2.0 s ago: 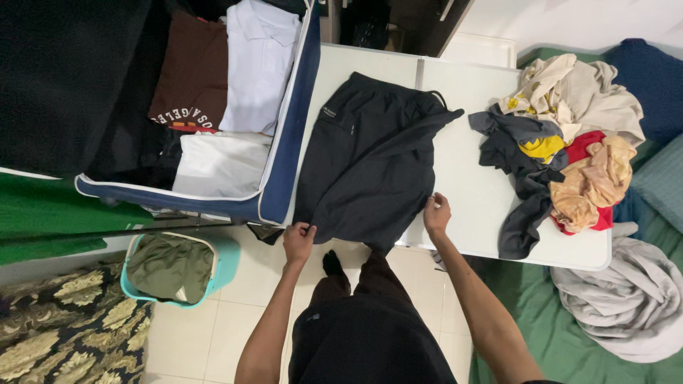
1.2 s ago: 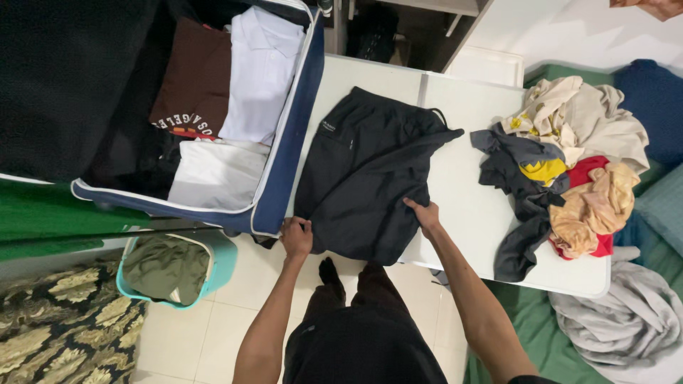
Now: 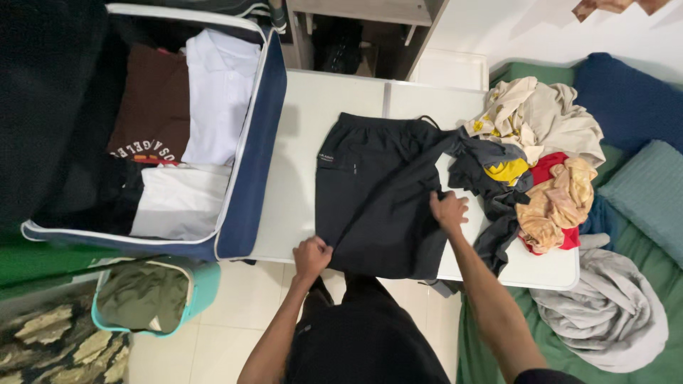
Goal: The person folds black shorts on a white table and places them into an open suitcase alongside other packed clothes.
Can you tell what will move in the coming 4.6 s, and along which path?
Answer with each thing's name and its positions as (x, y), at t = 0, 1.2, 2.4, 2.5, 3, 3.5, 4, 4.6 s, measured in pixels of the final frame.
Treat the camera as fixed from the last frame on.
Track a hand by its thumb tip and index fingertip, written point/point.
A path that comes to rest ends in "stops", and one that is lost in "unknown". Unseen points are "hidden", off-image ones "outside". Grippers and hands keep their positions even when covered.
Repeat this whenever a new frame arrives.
black shorts: (379, 196) (374, 200) (368, 197) (364, 197) (362, 198) (367, 200) (365, 200) (368, 195)
left hand: (329, 248)/(324, 249) (342, 234)/(341, 227) (318, 195)/(312, 180) (311, 197)/(305, 185) (316, 188)/(317, 178) (333, 145)/(326, 137) (323, 141)/(334, 126) (355, 190)/(349, 169)
right hand: (433, 194)/(447, 196) (407, 124)/(419, 116) (415, 171)/(419, 168) (416, 169)/(419, 166) (409, 175)/(419, 175) (402, 137)/(405, 133) (401, 143)/(390, 130) (407, 164)/(410, 148)

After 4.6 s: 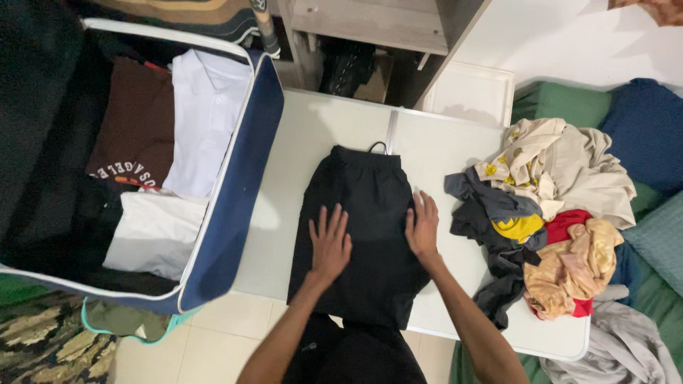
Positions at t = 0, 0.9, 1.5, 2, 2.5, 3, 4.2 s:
left hand: (349, 236)/(343, 212) (311, 279)/(304, 254) (287, 292)/(291, 272) (300, 279)/(296, 276) (305, 287)/(294, 286) (297, 284)/(291, 284) (288, 309)/(287, 314)
right hand: (409, 211)/(414, 194) (396, 276)/(412, 255) (404, 311)/(414, 291) (392, 307)/(403, 286) (398, 312)/(412, 298) (406, 304)/(409, 298) (383, 324)/(387, 322)

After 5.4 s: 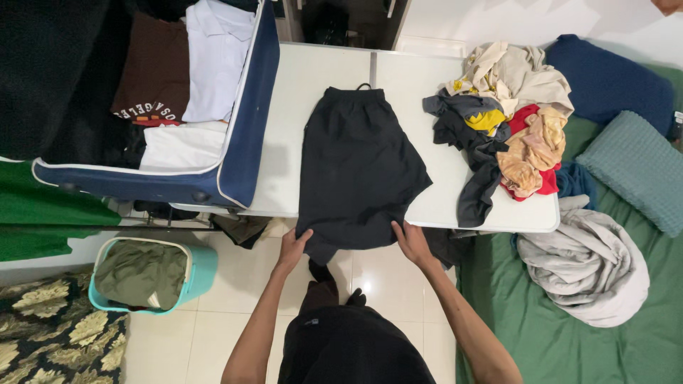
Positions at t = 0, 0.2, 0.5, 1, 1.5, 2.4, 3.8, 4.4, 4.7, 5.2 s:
black shorts: (357, 173) (359, 175) (362, 182) (363, 188) (362, 189) (360, 204) (362, 201) (362, 204) (363, 201) (368, 185)
left hand: (310, 231)/(311, 229) (313, 234)/(309, 234) (331, 271)/(325, 269) (314, 239)/(319, 235) (324, 254)/(322, 251) (330, 279)/(324, 281) (313, 284)/(314, 256) (321, 271)/(315, 251) (313, 263)/(312, 260) (312, 239)/(314, 229)
right hand: (393, 222)/(401, 228) (394, 220)/(394, 221) (399, 216)/(387, 222) (382, 263)/(382, 260) (400, 243)/(389, 245) (395, 267)/(394, 265) (415, 255)/(403, 243) (412, 264)/(405, 253) (414, 254)/(408, 248) (411, 239)/(404, 219)

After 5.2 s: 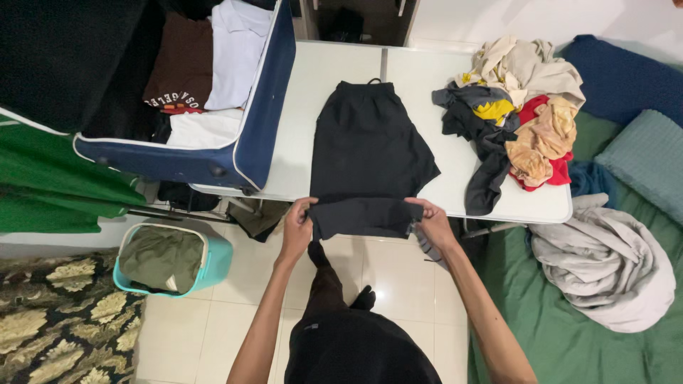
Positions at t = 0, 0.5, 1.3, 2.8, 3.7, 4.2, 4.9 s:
left hand: (314, 212)/(317, 203) (309, 168)/(319, 158) (317, 129)/(321, 120) (324, 155)/(312, 145) (312, 191)/(307, 177) (314, 200)/(313, 186) (309, 214)/(322, 195)
right hand: (410, 219)/(404, 199) (414, 171)/(404, 164) (407, 131)/(401, 129) (401, 145)/(404, 143) (353, 201)/(361, 184) (371, 205)/(387, 189) (403, 219)/(404, 200)

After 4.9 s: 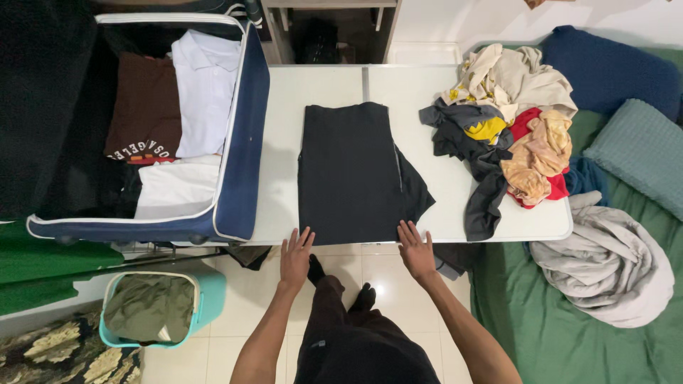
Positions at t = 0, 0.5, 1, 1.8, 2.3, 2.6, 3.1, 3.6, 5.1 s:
black shorts: (354, 176) (354, 176) (354, 187) (355, 198) (361, 187) stops
left hand: (300, 254)/(312, 232) (300, 251)/(309, 238) (304, 254)/(307, 246) (298, 216)/(301, 210) (301, 160)/(303, 157) (303, 151)/(305, 148) (339, 203)/(334, 182) (334, 206)/(322, 186) (312, 208)/(298, 191)
right hand: (401, 246)/(400, 226) (404, 249)/(401, 233) (407, 246)/(405, 239) (413, 208)/(413, 197) (404, 159)/(408, 154) (400, 157)/(405, 152) (357, 209)/(352, 187) (387, 210)/(397, 188) (407, 208)/(433, 195)

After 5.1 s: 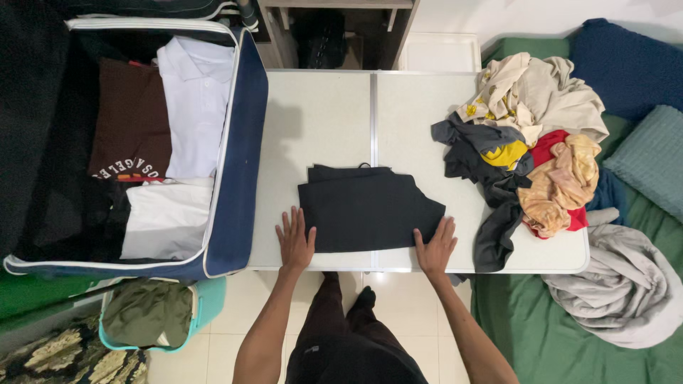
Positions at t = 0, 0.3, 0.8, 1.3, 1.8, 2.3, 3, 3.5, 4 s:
black shorts: (365, 210) (365, 210) (364, 210) (364, 212) (367, 217) (379, 224) (381, 221) (384, 231) (355, 224)
left hand: (314, 228)/(299, 209) (336, 241)/(331, 217) (337, 249)/(333, 225) (319, 240)/(289, 224) (324, 238)/(306, 232) (333, 242)/(330, 236) (338, 232)/(330, 225) (337, 235)/(335, 224) (298, 240)/(302, 224)
right hand: (415, 231)/(445, 217) (415, 230)/(446, 222) (411, 231)/(422, 225) (414, 232)/(409, 229) (402, 238)/(407, 229) (409, 247)/(420, 231) (413, 236)/(428, 216) (417, 241)/(428, 218) (397, 228)/(402, 200)

